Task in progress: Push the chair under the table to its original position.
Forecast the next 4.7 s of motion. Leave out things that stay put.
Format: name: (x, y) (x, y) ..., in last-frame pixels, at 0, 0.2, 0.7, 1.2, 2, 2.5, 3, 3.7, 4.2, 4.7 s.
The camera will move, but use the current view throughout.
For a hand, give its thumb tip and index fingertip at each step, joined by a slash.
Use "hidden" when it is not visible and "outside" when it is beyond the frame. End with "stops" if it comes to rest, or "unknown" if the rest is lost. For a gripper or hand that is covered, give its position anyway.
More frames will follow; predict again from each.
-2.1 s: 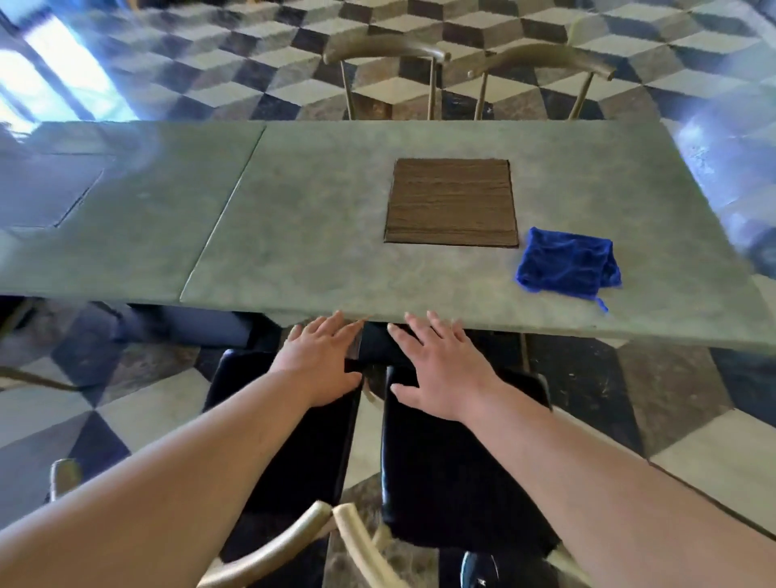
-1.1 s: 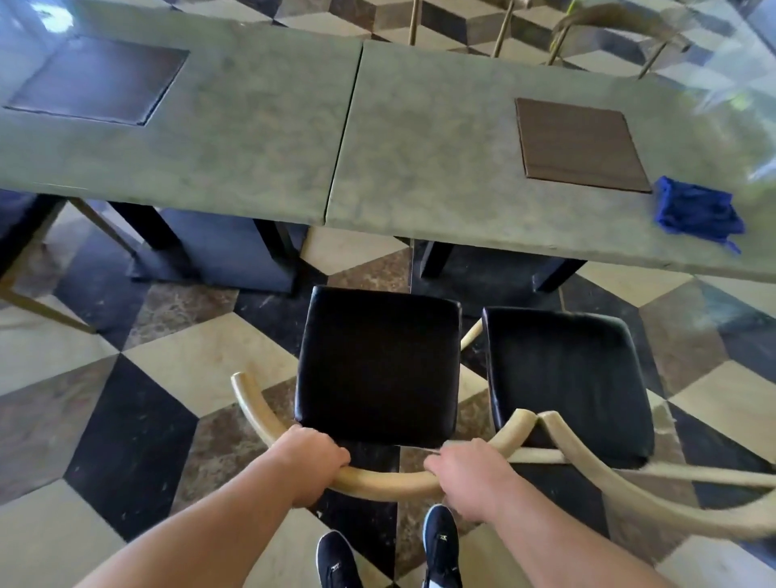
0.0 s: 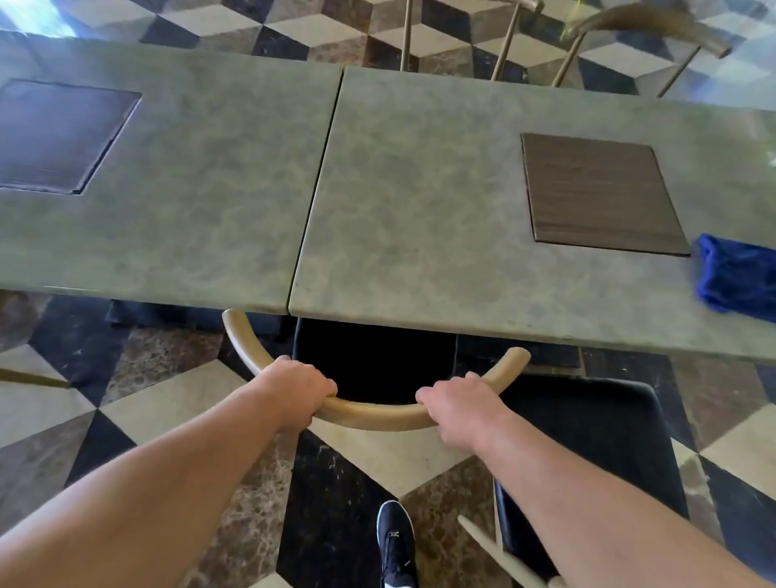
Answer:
wooden chair with black seat: (373, 361) (369, 361) (372, 367) (386, 359) (386, 359) (386, 359) (386, 359) (386, 359) (386, 359) (399, 368)
wooden chair with black seat: (594, 449) (594, 449) (594, 449) (594, 449) (588, 481) (590, 461) (580, 400) (565, 387) (559, 387) (565, 384)
left hand: (306, 404)/(323, 400) (294, 402)/(311, 401) (323, 444)/(325, 403) (488, 577)/(481, 458) outside outside (659, 511)/(666, 500) (636, 452)/(637, 443) (529, 425)/(556, 387) (472, 430)/(478, 406)
right hand: (445, 416)/(431, 415) (428, 417)/(417, 414) (415, 445)/(422, 425) outside/(534, 480) outside outside outside (754, 462)/(753, 460) (703, 496)/(670, 467) (566, 442)/(564, 410)

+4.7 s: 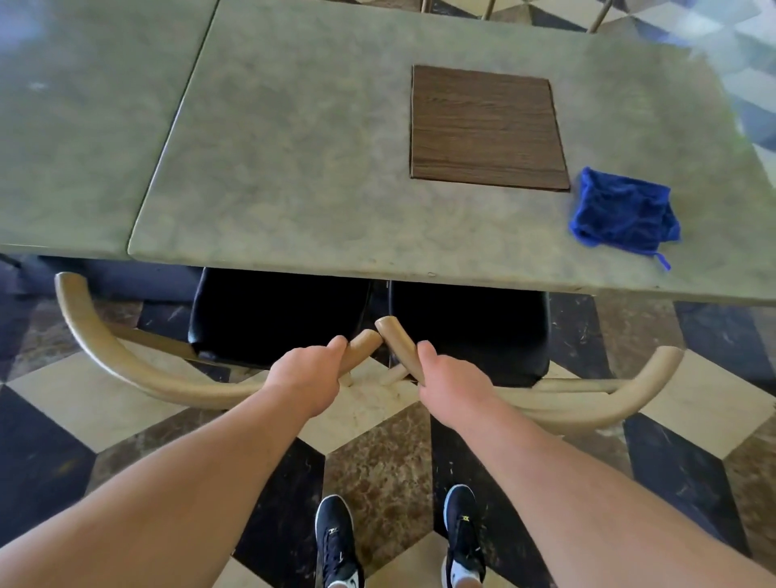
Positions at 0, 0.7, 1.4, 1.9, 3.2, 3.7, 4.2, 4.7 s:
wooden chair with black seat: (276, 318) (275, 311) (254, 299) stops
wooden chair with black seat: (470, 333) (482, 329) outside stops
left hand: (328, 371)/(337, 348) (383, 371)/(364, 319) outside outside outside outside outside outside
right hand: (424, 379)/(425, 348) (429, 389)/(445, 331) outside outside outside outside outside outside

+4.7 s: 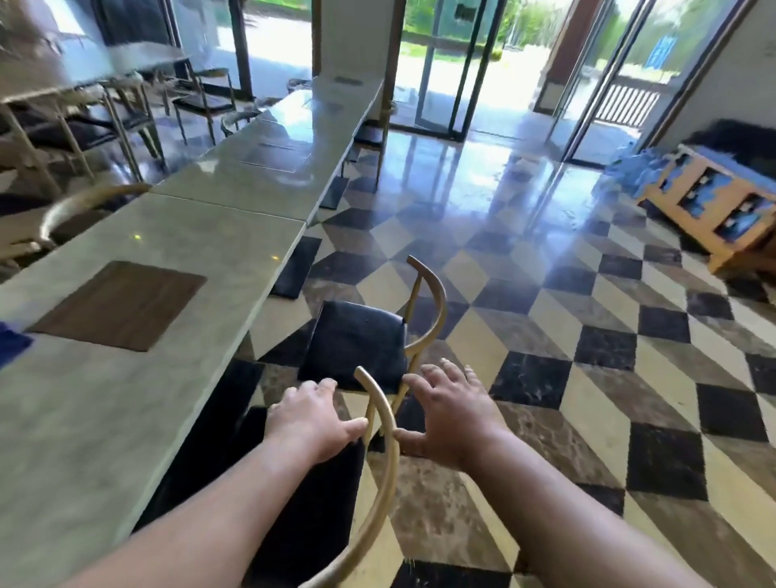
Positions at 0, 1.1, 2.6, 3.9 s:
wooden chair with black seat: (309, 509) (309, 509) (233, 463) (224, 454)
left hand: (368, 416)/(330, 378) (386, 459)/(334, 465) (273, 478)/(280, 464) (286, 437)/(252, 441)
right hand: (388, 430)/(406, 366) (387, 421)/(346, 401) (306, 402)/(298, 409) (297, 399)/(268, 395)

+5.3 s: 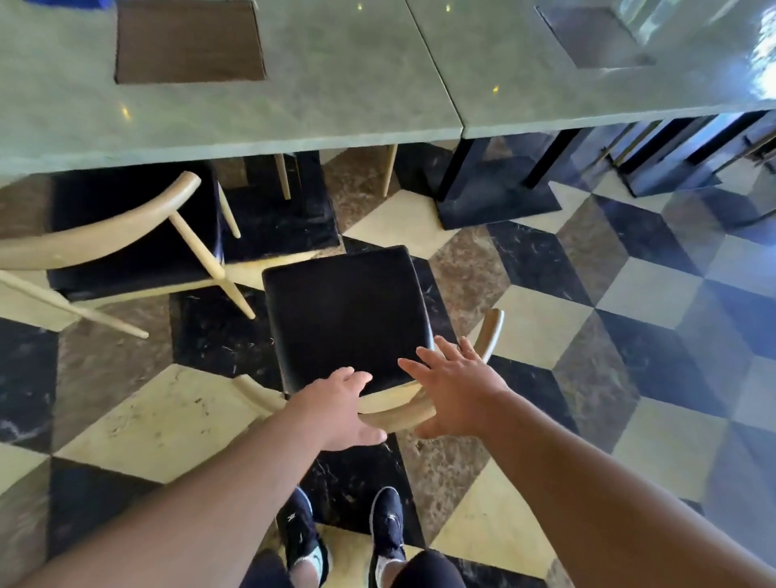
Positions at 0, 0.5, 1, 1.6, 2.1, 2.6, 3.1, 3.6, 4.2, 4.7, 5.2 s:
wooden chair with black seat: (133, 236) (133, 236) (133, 236) (133, 236) (133, 236) (133, 236) (133, 236) (133, 236) (118, 231) (122, 232) (127, 235)
wooden chair with black seat: (349, 321) (353, 325) (347, 285) (331, 231) (326, 223) (330, 226) (327, 230) (319, 229) (325, 223) stops
left hand: (386, 433)/(367, 369) (346, 432)/(361, 414) (321, 341)/(342, 331) (299, 242)/(317, 240) (293, 207)/(309, 205) (318, 216)/(328, 210) (319, 225)/(324, 217) (234, 213)/(254, 198) (162, 215)/(154, 179) (157, 213)/(151, 180) (162, 228)/(160, 195)
right hand: (413, 432)/(401, 353) (454, 388)/(444, 386) (437, 319)/(423, 320) (395, 231)/(385, 231) (385, 197)/(378, 195) (397, 200)/(390, 197) (385, 210)/(389, 203) (307, 229)/(304, 224) (256, 219)/(254, 205) (242, 211)/(240, 196) (243, 211)/(242, 197)

